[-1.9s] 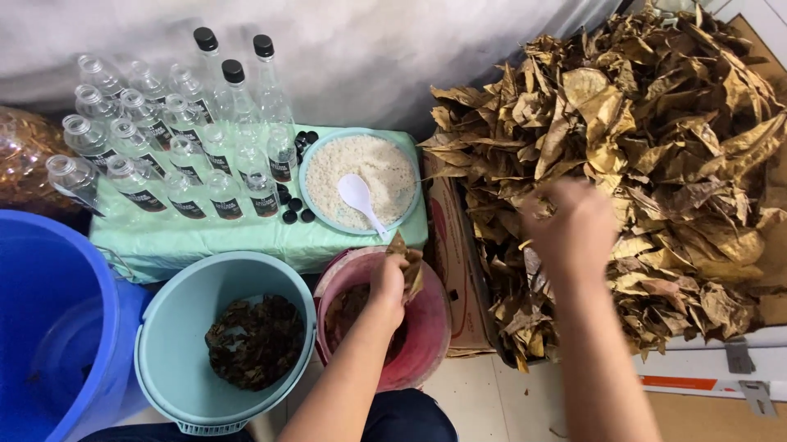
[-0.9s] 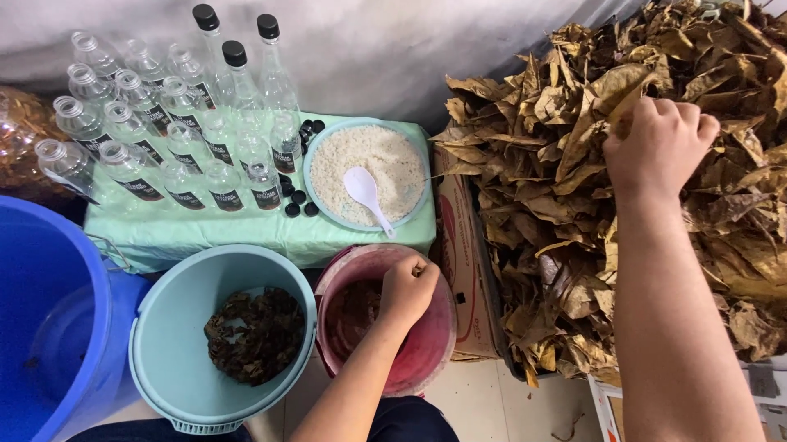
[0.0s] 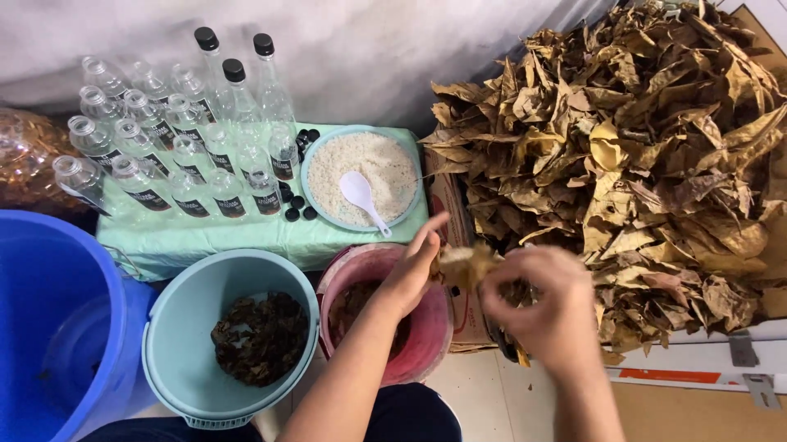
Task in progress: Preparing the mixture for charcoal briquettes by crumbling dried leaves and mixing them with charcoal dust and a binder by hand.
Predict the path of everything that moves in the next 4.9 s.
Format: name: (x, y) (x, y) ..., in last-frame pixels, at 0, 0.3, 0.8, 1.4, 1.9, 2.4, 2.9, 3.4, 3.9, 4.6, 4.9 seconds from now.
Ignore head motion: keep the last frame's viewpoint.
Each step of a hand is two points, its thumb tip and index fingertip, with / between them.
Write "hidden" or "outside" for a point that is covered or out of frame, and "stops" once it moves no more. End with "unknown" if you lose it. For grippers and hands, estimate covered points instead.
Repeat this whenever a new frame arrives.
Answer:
handful of crumpled dried leaves: (435, 264) (436, 303) (389, 284) (386, 292) (364, 290) (277, 281) (268, 304) (276, 306) (280, 312) (243, 307) (237, 321)
narrow brown dried leaf: hidden hidden (513, 152) (470, 165) (339, 264) hidden hidden hidden hidden hidden hidden
left hand: (433, 236)/(451, 213) (449, 266)/(442, 280) (409, 274)/(382, 270) (388, 279)/(395, 271) (375, 260)/(381, 275) (288, 275)/(283, 298) (292, 314)/(256, 314) (267, 310)/(280, 310) (276, 306)/(274, 299) (234, 260)/(250, 289) (215, 282)/(239, 287)
right hand: (489, 280)/(489, 276) (422, 305)/(426, 293) (506, 175)/(514, 143) (491, 186)/(496, 169) (366, 318)/(355, 296) (394, 237)/(399, 224) (403, 205)/(407, 191) (405, 202)/(409, 190) (413, 189)/(417, 185) (243, 298)/(244, 292) (207, 322)/(195, 316)

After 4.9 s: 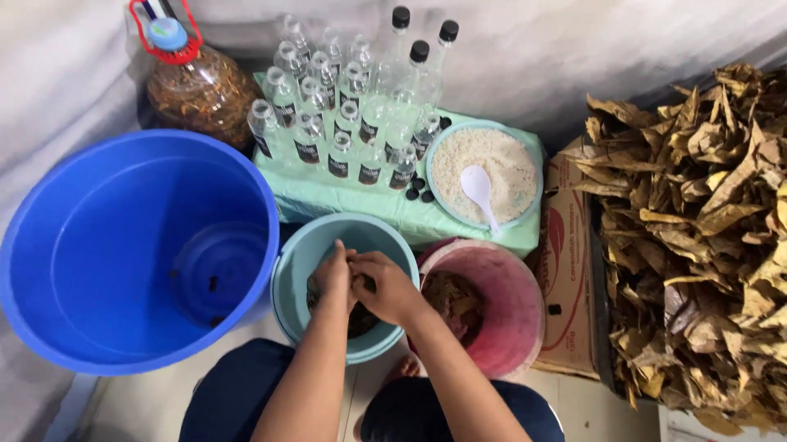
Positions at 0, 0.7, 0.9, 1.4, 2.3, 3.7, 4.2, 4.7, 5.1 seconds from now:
left hand: (342, 241)/(358, 251) (382, 272)/(370, 255) (383, 271)/(377, 262) (375, 272)/(382, 277) (354, 260)/(337, 274) (365, 271)/(366, 274) stops
right hand: (359, 278)/(346, 269) (397, 272)/(384, 277) (391, 272)/(377, 274) (401, 263)/(384, 286) (393, 266)/(393, 256) outside outside outside outside

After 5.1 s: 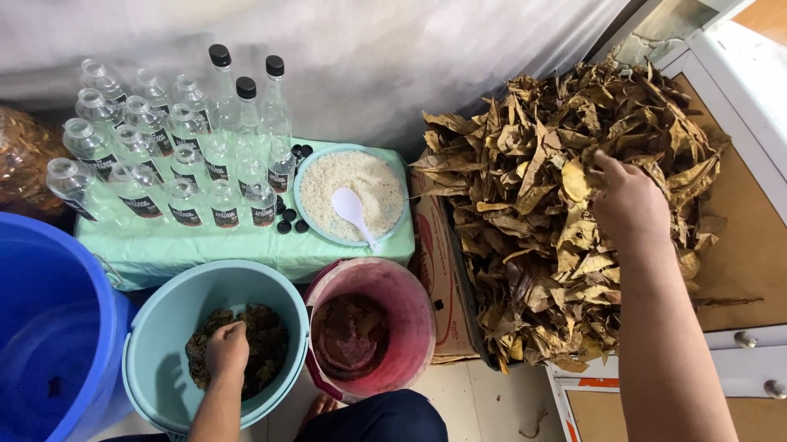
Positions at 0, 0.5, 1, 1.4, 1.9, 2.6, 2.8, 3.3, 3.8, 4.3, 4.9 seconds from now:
curled yellow dried leaf: (574, 180) (574, 174) (575, 183) (609, 174) hidden hidden hidden hidden hidden hidden hidden
left hand: (240, 326)/(245, 328) (240, 327)/(244, 330) (242, 327)/(245, 329) (246, 328)/(248, 330) (246, 328)/(249, 330) (246, 328)/(248, 330) (246, 328)/(249, 330) (250, 324)/(251, 325) (237, 334)/(240, 332) (225, 331)/(242, 336) (211, 344)/(221, 347)
right hand: (606, 189)/(595, 154) (572, 193)/(587, 196) (573, 184)/(595, 190) (623, 177)/(632, 159) (579, 229)/(589, 213) (582, 212)/(609, 208) (618, 202)/(622, 195) (524, 185)/(544, 196) (244, 317)/(231, 288) (241, 348)/(232, 343) (230, 367)/(215, 346)

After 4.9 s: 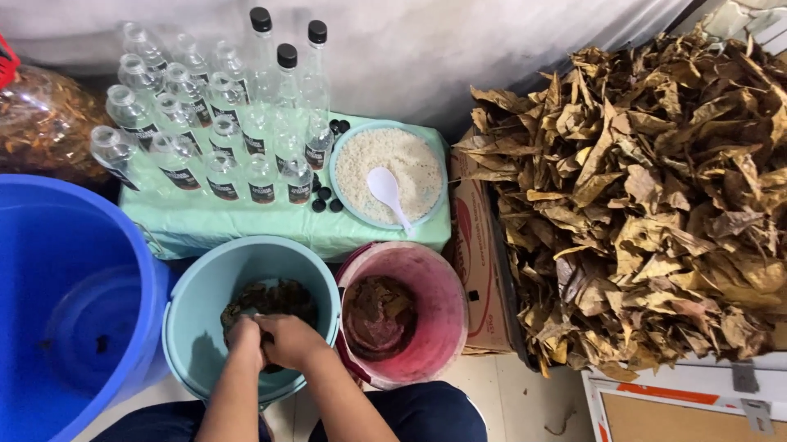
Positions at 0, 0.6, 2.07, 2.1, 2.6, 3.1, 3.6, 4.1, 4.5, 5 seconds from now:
left hand: (249, 316)/(258, 320) (265, 313)/(292, 319) (296, 331)/(292, 336) stops
right hand: (269, 346)/(253, 323) (280, 356)/(273, 343) (636, 190)/(662, 186) (631, 193)/(661, 188) (681, 198)/(673, 200) (719, 196)/(716, 202) (664, 218)/(712, 239) (609, 215)/(617, 166) (601, 198)/(609, 179) (632, 185)/(634, 162)

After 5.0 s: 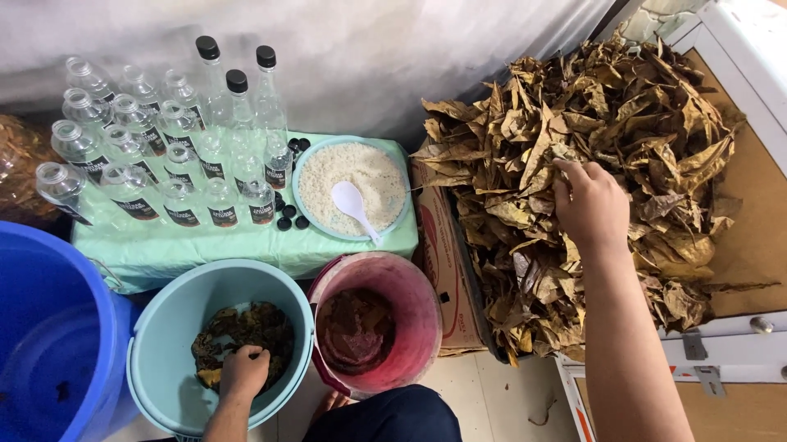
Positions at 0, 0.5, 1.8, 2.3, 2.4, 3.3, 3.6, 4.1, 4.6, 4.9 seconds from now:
left hand: (266, 354)/(263, 359) (266, 357)/(263, 361) (271, 354)/(268, 357) (270, 354)/(268, 356) (271, 355)/(269, 356) (264, 334)/(270, 334) (227, 328)/(259, 332) (242, 325)/(251, 325) (217, 310)/(234, 318) (218, 306)/(227, 300)
right hand: (562, 181)/(561, 161) (581, 152)/(583, 159) (531, 195)/(544, 206) (484, 222)/(517, 220) (490, 224)/(514, 214) (314, 258)/(338, 282) (249, 317)/(242, 288) (240, 335)/(239, 303) (246, 316)/(243, 309) (239, 315)/(233, 311)

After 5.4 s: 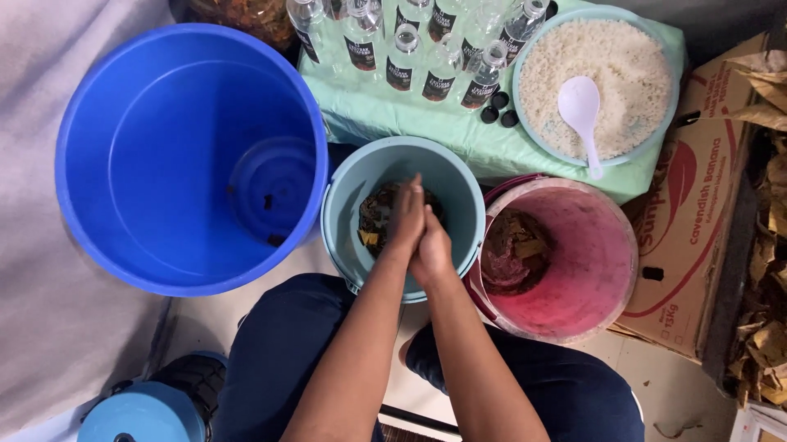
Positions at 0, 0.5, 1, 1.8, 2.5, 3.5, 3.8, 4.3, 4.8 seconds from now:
left hand: (416, 182)/(419, 171) (422, 199)/(415, 198) (414, 214)/(425, 225) (410, 244)/(408, 240) (439, 244)/(435, 236) (436, 266)/(432, 264) (438, 254)/(430, 241) (467, 278)/(462, 264) (465, 283)/(459, 272)
right hand: (432, 208)/(414, 204) (421, 210)/(410, 210) (430, 208)/(424, 242) (422, 245)/(435, 212) (469, 314)/(486, 281) (534, 391)/(542, 351) (673, 399)/(681, 369) outside outside

